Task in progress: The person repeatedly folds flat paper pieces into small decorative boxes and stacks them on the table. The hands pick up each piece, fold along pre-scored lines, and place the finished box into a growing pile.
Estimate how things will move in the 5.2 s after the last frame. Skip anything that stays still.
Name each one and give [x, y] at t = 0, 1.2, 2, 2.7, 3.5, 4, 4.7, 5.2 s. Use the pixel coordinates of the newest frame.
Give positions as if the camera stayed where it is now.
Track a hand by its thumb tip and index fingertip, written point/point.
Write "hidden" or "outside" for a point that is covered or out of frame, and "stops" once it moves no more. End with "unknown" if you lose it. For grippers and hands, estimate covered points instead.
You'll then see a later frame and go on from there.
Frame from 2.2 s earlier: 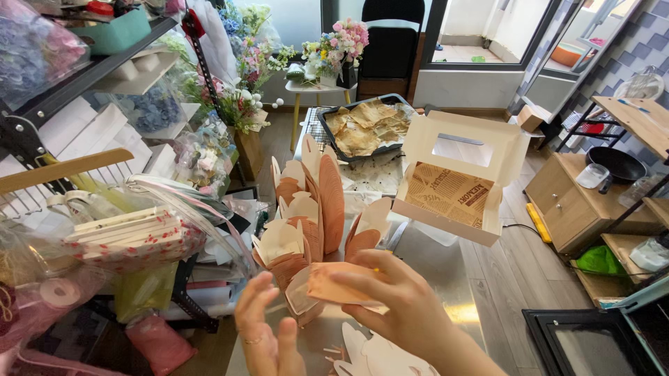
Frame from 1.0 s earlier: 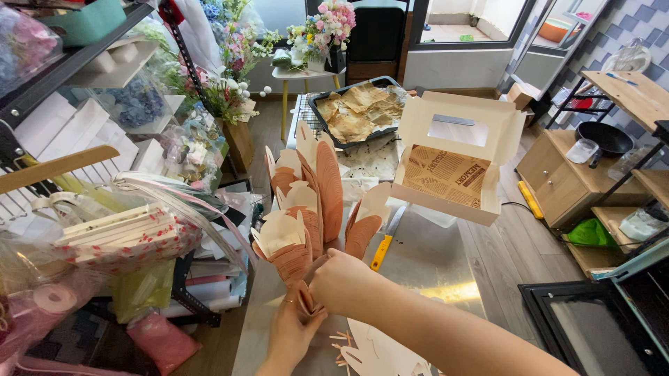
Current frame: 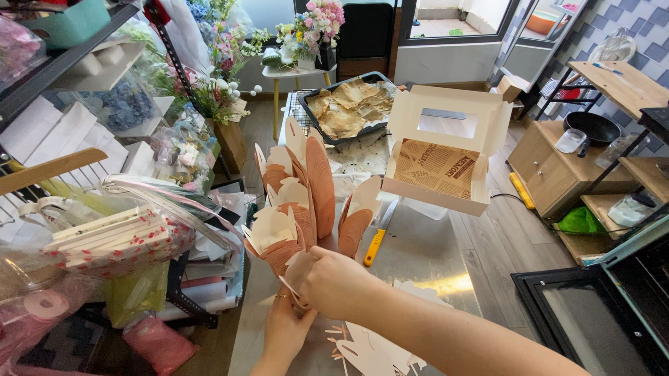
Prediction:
peach folding paper box: [376, 350] [430, 310] [418, 304] [434, 362] [402, 286] [422, 287] [419, 312] [401, 309]
left hand: [317, 308]/[296, 278] [343, 343]/[330, 338] [407, 316]/[413, 304] [406, 328]/[422, 318] [396, 308]/[414, 306] [413, 308]/[410, 302] [390, 290]/[399, 291] [390, 295]/[401, 300]
right hand: [324, 304]/[327, 305] [442, 301]/[452, 281] [432, 346]/[438, 307] [426, 329]/[414, 312] [445, 293]/[450, 259] [444, 297]/[452, 300] [432, 302]/[440, 301] [416, 313]/[416, 301]

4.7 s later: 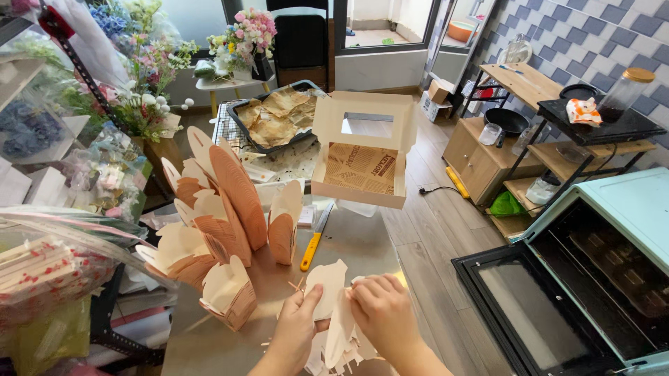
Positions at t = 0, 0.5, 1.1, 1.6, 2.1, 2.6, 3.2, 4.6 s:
peach folding paper box: [334, 306] [317, 305] [341, 306] [365, 332] [348, 321] [340, 330] [345, 321] [334, 339]
left hand: [316, 289]/[328, 289] [316, 294]/[329, 297] [292, 287]/[308, 280] [349, 335]/[348, 303] [344, 316]/[344, 313] [337, 314]/[343, 310] [336, 302]/[342, 303] [339, 334]/[324, 301]
right hand: [348, 294]/[356, 292] [332, 307]/[331, 296] [384, 297]/[378, 299] [380, 312]/[371, 305] [372, 306]/[365, 290] [369, 322]/[359, 308] [368, 315]/[364, 299] [344, 318]/[352, 308]

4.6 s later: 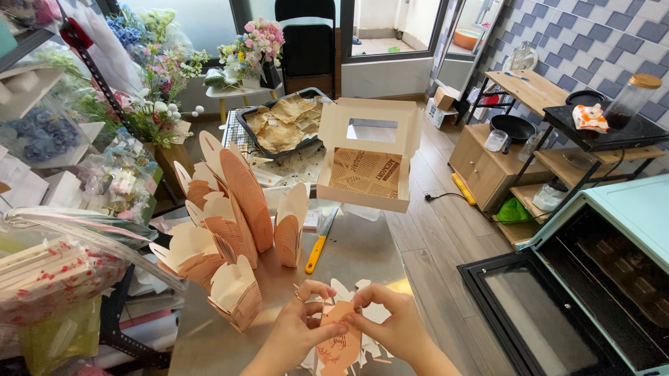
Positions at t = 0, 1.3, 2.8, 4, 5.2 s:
peach folding paper box: [339, 336] [340, 323] [309, 316] [280, 278] [280, 278]
peach folding paper box: hidden hidden [369, 316] [355, 320] [353, 277]
left hand: [344, 331]/[330, 299] [350, 335]/[324, 322] [299, 310]/[297, 295] [298, 328]/[291, 322] [339, 298]/[338, 293]
right hand: [349, 315]/[357, 306] [350, 310]/[345, 300] [312, 337]/[324, 285] [379, 339]/[402, 310] [386, 265]/[385, 256]

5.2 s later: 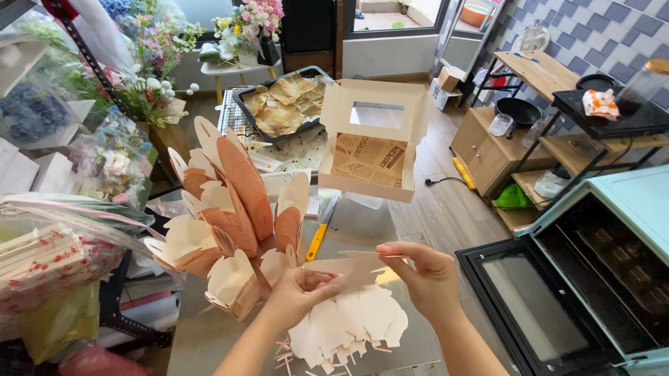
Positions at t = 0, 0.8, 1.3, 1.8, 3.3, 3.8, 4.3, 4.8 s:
peach folding paper box: [350, 270] [374, 284] [386, 322] [327, 273] [315, 281] [341, 286] [342, 312] [350, 298]
left hand: [335, 290]/[335, 284] [351, 299]/[360, 294] [355, 308]/[357, 283] [331, 299]/[335, 287] [336, 306]/[335, 290] [323, 285]/[337, 279] [323, 285]/[334, 278] [273, 277]/[309, 265]
right hand: [385, 260]/[384, 251] [384, 311]/[390, 282] [375, 301]/[376, 290] [359, 295]/[375, 274] [329, 293]/[336, 281] [349, 271]/[358, 262] [341, 278]/[338, 262] [375, 286]/[370, 289]

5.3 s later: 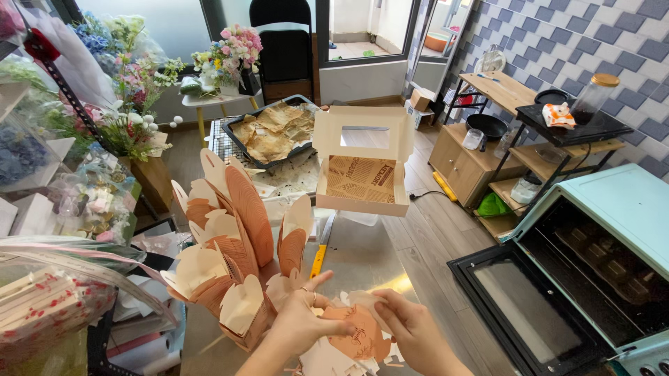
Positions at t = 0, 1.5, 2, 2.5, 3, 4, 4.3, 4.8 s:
peach folding paper box: [355, 328] [360, 303] [344, 329] [342, 328] [347, 323] [340, 319] [335, 293] [277, 294]
left hand: [351, 330]/[345, 317] [343, 288]/[338, 277] [351, 319]/[330, 300] [345, 312]/[333, 293] [334, 297]/[341, 296] [332, 311]/[320, 299] [301, 316]/[304, 308] [313, 353]/[310, 351]
right hand: [379, 304]/[370, 298] [378, 308]/[379, 279] [351, 312]/[360, 298] [356, 308]/[368, 306] [359, 297]/[353, 294] [346, 314]/[341, 295] [331, 312]/[337, 266] [284, 300]/[268, 296]

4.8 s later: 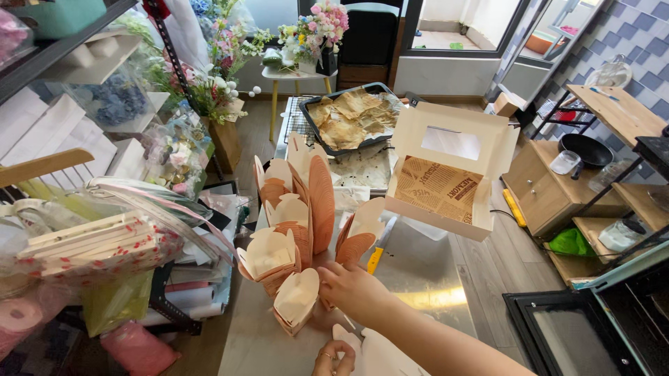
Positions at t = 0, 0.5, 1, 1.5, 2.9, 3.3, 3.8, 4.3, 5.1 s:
peach folding paper box: [330, 287] [335, 282] [335, 283] [345, 290] [358, 290] [358, 290] [358, 290] [358, 290] hidden
peach folding paper box: [387, 357] [387, 357] [387, 357] [387, 357] [406, 317] [424, 274] [434, 319] [436, 323] [379, 292]
left hand: [351, 353]/[348, 350] [351, 338]/[335, 303] [346, 307]/[335, 298] [376, 321]/[355, 289] [400, 375]/[358, 324] [429, 290]/[430, 288] [431, 309]/[429, 293] [426, 315]/[425, 292] [412, 311]/[409, 299]
right hand: [342, 299]/[327, 291] [415, 348]/[442, 305] [423, 359]/[451, 326] [429, 358]/[449, 326] [437, 324]/[440, 305] [474, 290]/[468, 273] [462, 311]/[464, 291] [459, 300]/[444, 295] [463, 303]/[464, 286]

